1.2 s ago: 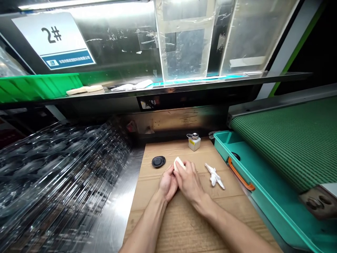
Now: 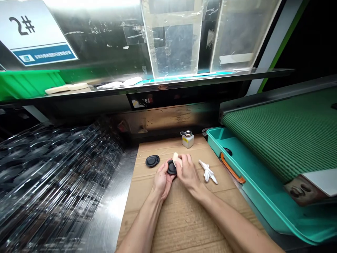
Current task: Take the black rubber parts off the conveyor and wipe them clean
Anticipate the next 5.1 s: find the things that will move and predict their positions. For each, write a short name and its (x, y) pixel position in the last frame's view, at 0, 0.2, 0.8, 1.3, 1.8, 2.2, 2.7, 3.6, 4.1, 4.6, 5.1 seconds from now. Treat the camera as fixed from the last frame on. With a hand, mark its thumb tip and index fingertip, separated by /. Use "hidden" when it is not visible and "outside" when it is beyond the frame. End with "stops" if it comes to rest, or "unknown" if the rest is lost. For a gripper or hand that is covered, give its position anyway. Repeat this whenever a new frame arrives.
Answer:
black round rubber part: (172, 167) (172, 169) (169, 170) (169, 170) (173, 171) (169, 170) (166, 170) (175, 176) (179, 178) stops
white wiping cloth: (208, 172) (208, 172) (207, 174) (207, 176) (199, 164) (198, 164) (188, 135) (182, 174) stops
left hand: (169, 165)/(172, 161) (168, 165)/(172, 162) (162, 166)/(171, 163) (161, 165)/(170, 162) (181, 176)/(169, 156) (179, 175)/(161, 156) (161, 161)/(170, 158) (169, 165)/(181, 178) (173, 166)/(182, 181) stops
right hand: (177, 167)/(176, 163) (181, 164)/(181, 160) (192, 158)/(193, 159) (199, 168)/(206, 170) (196, 156)/(198, 156) (196, 157)/(197, 157) (191, 134)/(190, 135) (178, 170)/(179, 173) (179, 171)/(182, 175) (180, 170)/(183, 176) (183, 171)/(186, 176)

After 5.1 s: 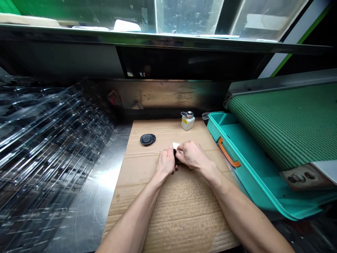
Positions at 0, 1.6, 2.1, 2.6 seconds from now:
black round rubber part: (147, 139) hidden hidden (197, 247)
white wiping cloth: (180, 153) (213, 150) stops
red-handled tool: hidden hidden (299, 219) outside
right hand: (180, 150)/(182, 155) (239, 197)/(227, 187) (297, 216)/(290, 210) outside

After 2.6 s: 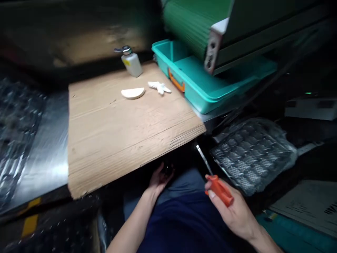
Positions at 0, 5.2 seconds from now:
red-handled tool: (217, 185) (230, 120)
left hand: (164, 166)/(166, 166) (93, 112)/(104, 97)
right hand: (213, 192)/(210, 187) (117, 97)/(118, 91)

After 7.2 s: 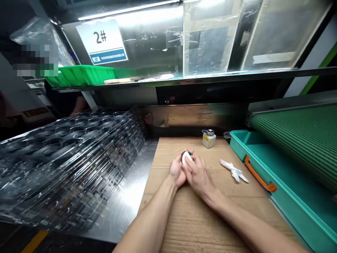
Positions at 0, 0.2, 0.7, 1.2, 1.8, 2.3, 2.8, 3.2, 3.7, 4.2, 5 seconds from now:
black round rubber part: (186, 155) (183, 155) (188, 158) (188, 160) (185, 160) (190, 159) (186, 158) (184, 158) (191, 166) (196, 171) (196, 170)
cream half-round sponge: (186, 158) (185, 158) (194, 151) (194, 152) (188, 161) (196, 153) (204, 155) (198, 164) (203, 170) stops
white wiping cloth: (234, 171) (234, 171) (234, 171) (234, 171) (234, 171) (234, 171) (234, 171) (234, 171) (199, 159) (208, 181) (209, 181)
left hand: (183, 153)/(188, 150) (183, 154)/(189, 151) (183, 153)/(190, 151) (186, 154)/(193, 152) (183, 154)/(191, 153) (186, 154)/(194, 153) (179, 151)/(187, 151) (177, 152)/(190, 154) (184, 151)/(198, 163) (194, 156)/(199, 177) (196, 156)/(199, 178)
right hand: (187, 163)/(185, 155) (186, 161)/(183, 154) (192, 160)/(190, 152) (192, 158)/(192, 154) (192, 161)/(192, 155) (193, 157)/(194, 153) (204, 154)/(205, 151) (199, 161)/(200, 161) (199, 158)/(197, 162) (197, 164)/(200, 169) (199, 166)/(202, 171)

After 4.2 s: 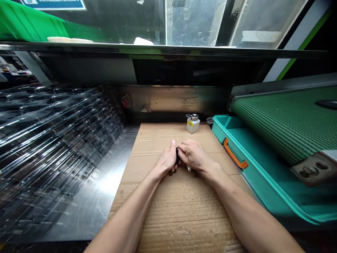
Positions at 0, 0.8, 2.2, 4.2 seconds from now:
black round rubber part: (177, 156) (178, 156) (164, 148) (178, 145)
white wiping cloth: (189, 166) (190, 165) (211, 160) (210, 155)
left hand: (176, 141)/(181, 162) (178, 141)/(181, 163) (160, 142)/(173, 144) (187, 154)/(166, 125)
right hand: (179, 150)/(181, 154) (181, 151)/(184, 156) (205, 143)/(205, 141) unknown

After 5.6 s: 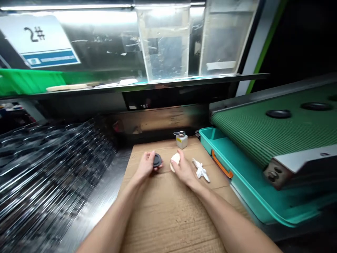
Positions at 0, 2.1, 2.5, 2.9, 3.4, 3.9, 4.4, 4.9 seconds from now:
black round rubber part: (156, 161) hidden hidden hidden (141, 168) stops
black round rubber part: hidden hidden (225, 135) (156, 161) (153, 169) (157, 168) stops
cream half-round sponge: (175, 161) hidden hidden (174, 156) (157, 165) (159, 160) (159, 162) (166, 158)

